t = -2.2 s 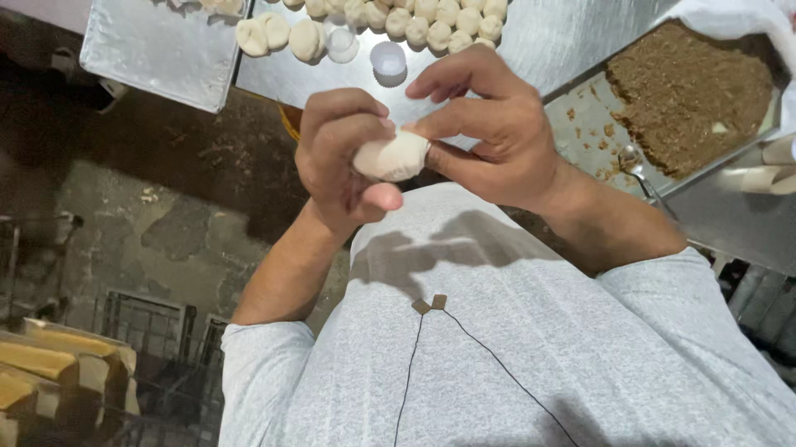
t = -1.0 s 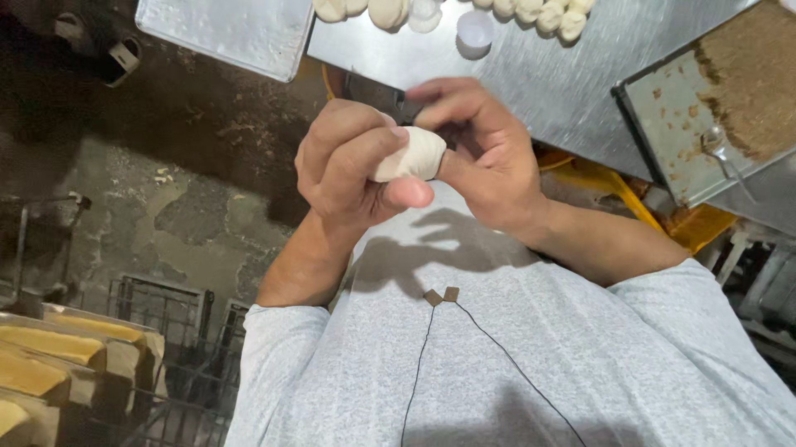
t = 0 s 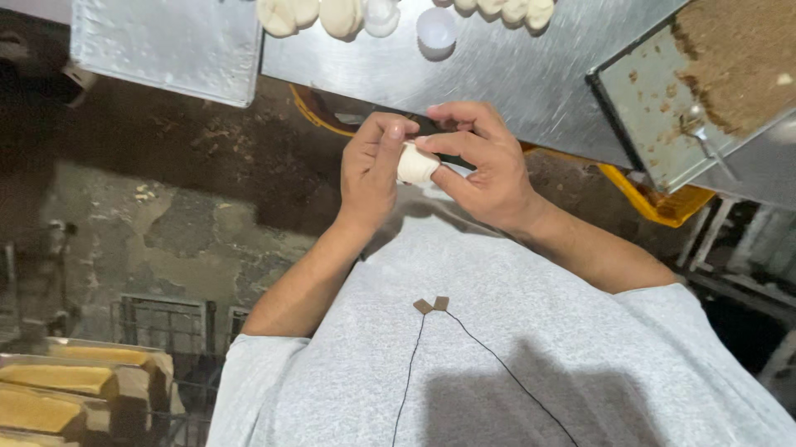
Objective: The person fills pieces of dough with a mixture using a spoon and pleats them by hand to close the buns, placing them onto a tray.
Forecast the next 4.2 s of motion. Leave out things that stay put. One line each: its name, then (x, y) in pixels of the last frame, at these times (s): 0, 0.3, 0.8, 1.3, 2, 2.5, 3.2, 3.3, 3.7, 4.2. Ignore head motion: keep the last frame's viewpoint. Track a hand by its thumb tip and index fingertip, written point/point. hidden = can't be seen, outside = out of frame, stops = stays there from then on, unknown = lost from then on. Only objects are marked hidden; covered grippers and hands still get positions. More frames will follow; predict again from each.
pleated dough bun: (417, 164) (436, 125) (425, 1) (415, 5) (446, 59) (433, 52) (319, 49) (317, 50) (348, 1) (356, 45)
white paper liner: (381, 17) (381, 17) (381, 17) outside (432, 52) (427, 59) (319, 65) (315, 68) (338, 50) (362, 32)
left hand: (393, 121)/(413, 127) (417, 89)/(431, 96) (305, 81)/(318, 80) (305, 33)/(330, 38) (447, 16)/outside outside outside/(339, 5) outside/(333, 2) (206, 55)/(224, 51) (341, 52)/(331, 27)
right hand: (432, 166)/(421, 148) (454, 123)/(445, 105) (438, 3)/outside (431, 5)/outside (461, 61)/(461, 40) (451, 54)/(456, 36) (342, 31)/outside (306, 56)/outside (339, 12)/outside (408, 111)/(436, 93)

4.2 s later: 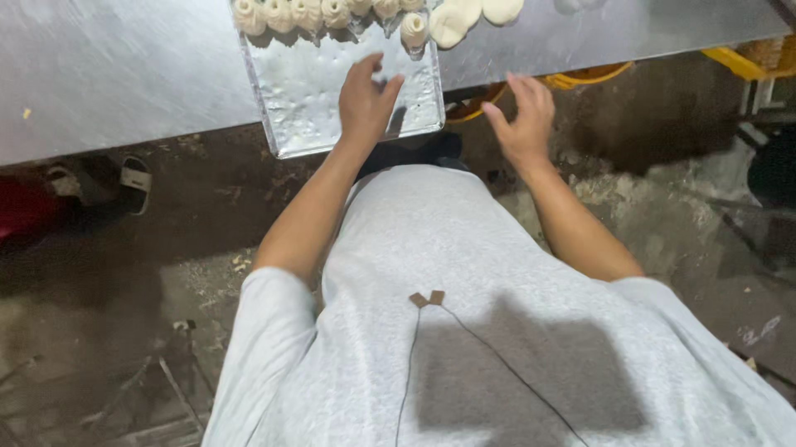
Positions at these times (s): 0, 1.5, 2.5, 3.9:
round piece of bun dough: (446, 26) (447, 75) (748, 115) (667, 121)
left hand: (401, 81)/(381, 59) (415, 95)/(410, 79) (739, 108)/(738, 85) (649, 116)/(638, 103)
right hand: (486, 110)/(511, 79) (633, 146)/(637, 130) (780, 156)/(790, 139) unknown

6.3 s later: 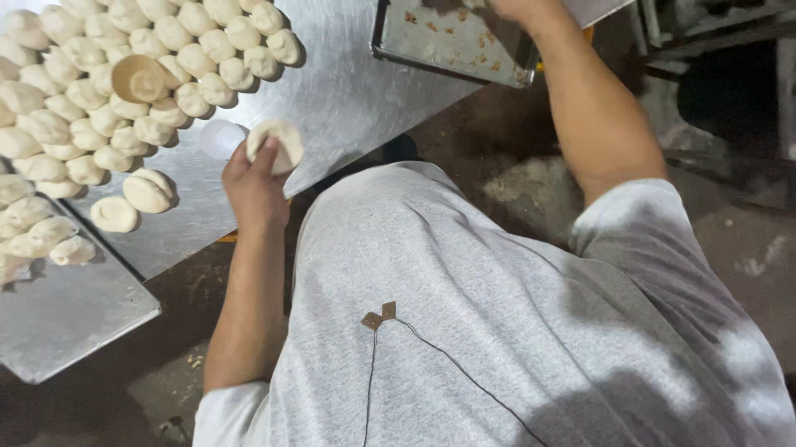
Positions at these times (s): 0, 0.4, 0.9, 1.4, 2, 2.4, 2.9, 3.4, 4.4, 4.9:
round piece of bun dough: (275, 147) (372, 51) (405, 63) (401, 81) (392, 144) (317, 238) (249, 346) (210, 337) (173, 293) (159, 294)
metal spoon: hidden (439, 9) (452, 45) (518, 32) (482, 24) stops
left hand: (273, 139)/(273, 129) (352, 36)/(370, 31) (422, 54)/(409, 42) (410, 77)/(400, 56) (396, 151)/(385, 112) (320, 239)/(305, 204) (249, 357)/(226, 354) (221, 328)/(137, 354) (189, 281)/(94, 308) (166, 295)/(70, 312)
right hand: (482, 1)/(493, 1) (493, 14)/(477, 3) (491, 62)/(490, 55) (551, 46)/(541, 36) (436, 157)/(414, 107) (354, 242)/(335, 233) (281, 324)/(243, 324) (249, 315)/(213, 322) (197, 282)/(154, 301) (187, 271)/(155, 287)

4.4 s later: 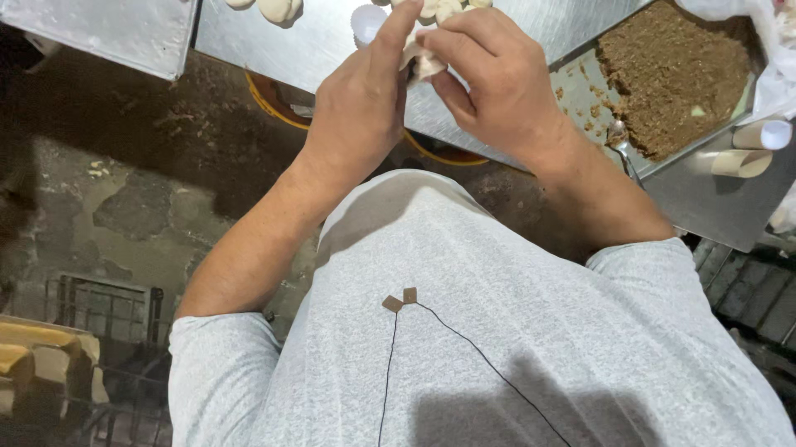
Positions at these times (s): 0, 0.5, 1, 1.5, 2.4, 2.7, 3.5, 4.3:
round piece of bun dough: (422, 58) (401, 51) (381, 73) (370, 81) (359, 91) (337, 56) (310, 77) (298, 75)
left hand: (401, 70)/(404, 4) (389, 60)/outside (369, 74)/(340, 16) (358, 77)/(343, 23) (353, 77)/(337, 26) (304, 64)/(300, 37) (275, 40)/(285, 55) (288, 82)/(274, 52)
right hand: (438, 68)/(432, 44) (428, 59)/(421, 40) (397, 72)/(393, 55) (386, 86)/(387, 71) (372, 90)/(369, 75) (347, 70)/(349, 51) (317, 76)/(308, 54) (325, 83)/(315, 63)

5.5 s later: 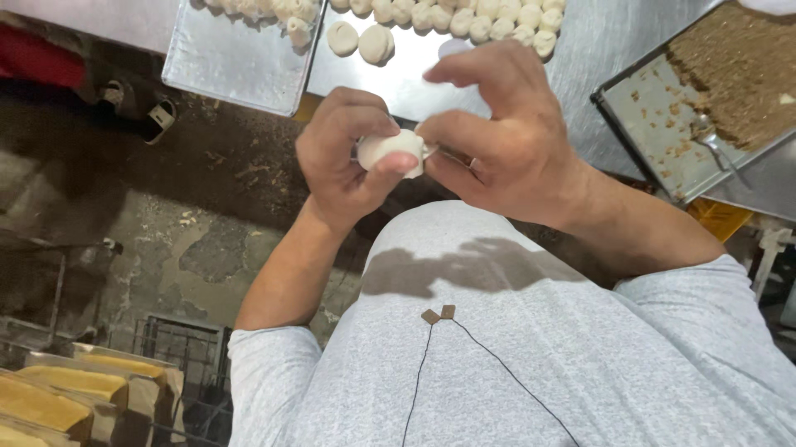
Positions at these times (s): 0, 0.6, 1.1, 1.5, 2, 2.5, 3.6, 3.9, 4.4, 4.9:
round piece of bun dough: (392, 153) (396, 146) (367, 155) (343, 172) (347, 171) (333, 185) (446, 93) (454, 71) (445, 85) (482, 93)
stack of white paper liners: (454, 52) (454, 52) (454, 52) (454, 52) (454, 52) (454, 52) (454, 52) (454, 52) (401, 13) (471, 76)
left hand: (419, 161)/(388, 127) (389, 197)/(377, 110) (362, 203)/(351, 118) (366, 203)/(340, 134) (370, 231)/(336, 150) (348, 262)/(318, 163) (374, 131)/(380, 121) (333, 136)/(342, 131) (416, 67)/(448, 81) (482, 59)/(493, 76)
right hand: (431, 158)/(434, 145) (423, 141)/(411, 126) (408, 146)/(393, 128) (381, 152)/(370, 126) (377, 173)/(379, 145) (369, 178)/(366, 159) (467, 103)/(466, 91) (469, 74)/(470, 70) (468, 99)/(469, 87) (493, 95)/(495, 83)

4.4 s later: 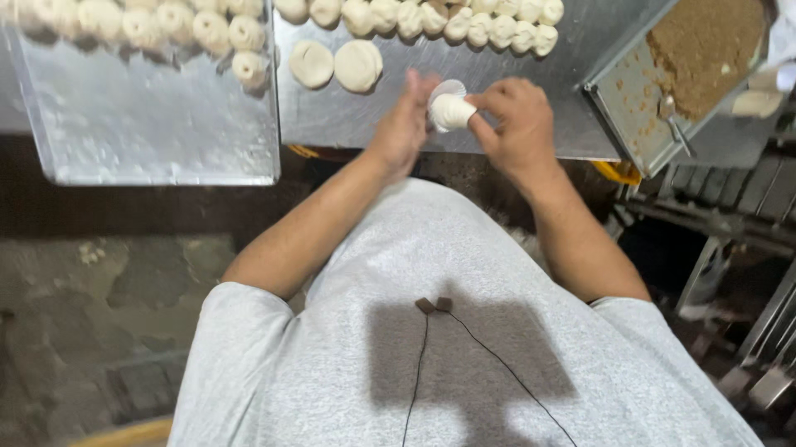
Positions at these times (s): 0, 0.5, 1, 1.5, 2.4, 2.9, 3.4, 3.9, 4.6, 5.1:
round piece of bun dough: (451, 112) (495, 112) (588, 84) (552, 127) (248, 125) (263, 57) (337, 78) stops
flat dough disc: (311, 63) (311, 63) (311, 63) (311, 63) (311, 63) (311, 63) (311, 63) (367, 70) (552, 183) (709, 250)
stack of white paper liners: (448, 97) (483, 101) outside stops
white paper liner: hidden hidden (536, 67) (495, 109) (271, 133) (280, 73) (308, 60) hidden hidden hidden
left hand: (404, 76)/(433, 77) (474, 52)/(482, 64) (549, 26)/(555, 10) (499, 59)/(505, 58) (294, 147)/(257, 94) (291, 71)/(271, 41) (315, 71)/(291, 30) (346, 60)/(334, 44) (487, 170)/(516, 143) (650, 218)/(659, 201)
right hand: (471, 116)/(473, 103) (501, 112)/(504, 97) (555, 69)/(553, 66) (534, 106)/(532, 88) (295, 131)/(290, 108) (420, 197)/(428, 176) (490, 183)/(499, 166) (537, 181)/(541, 159) (548, 201)/(566, 149) (642, 221)/(639, 210)

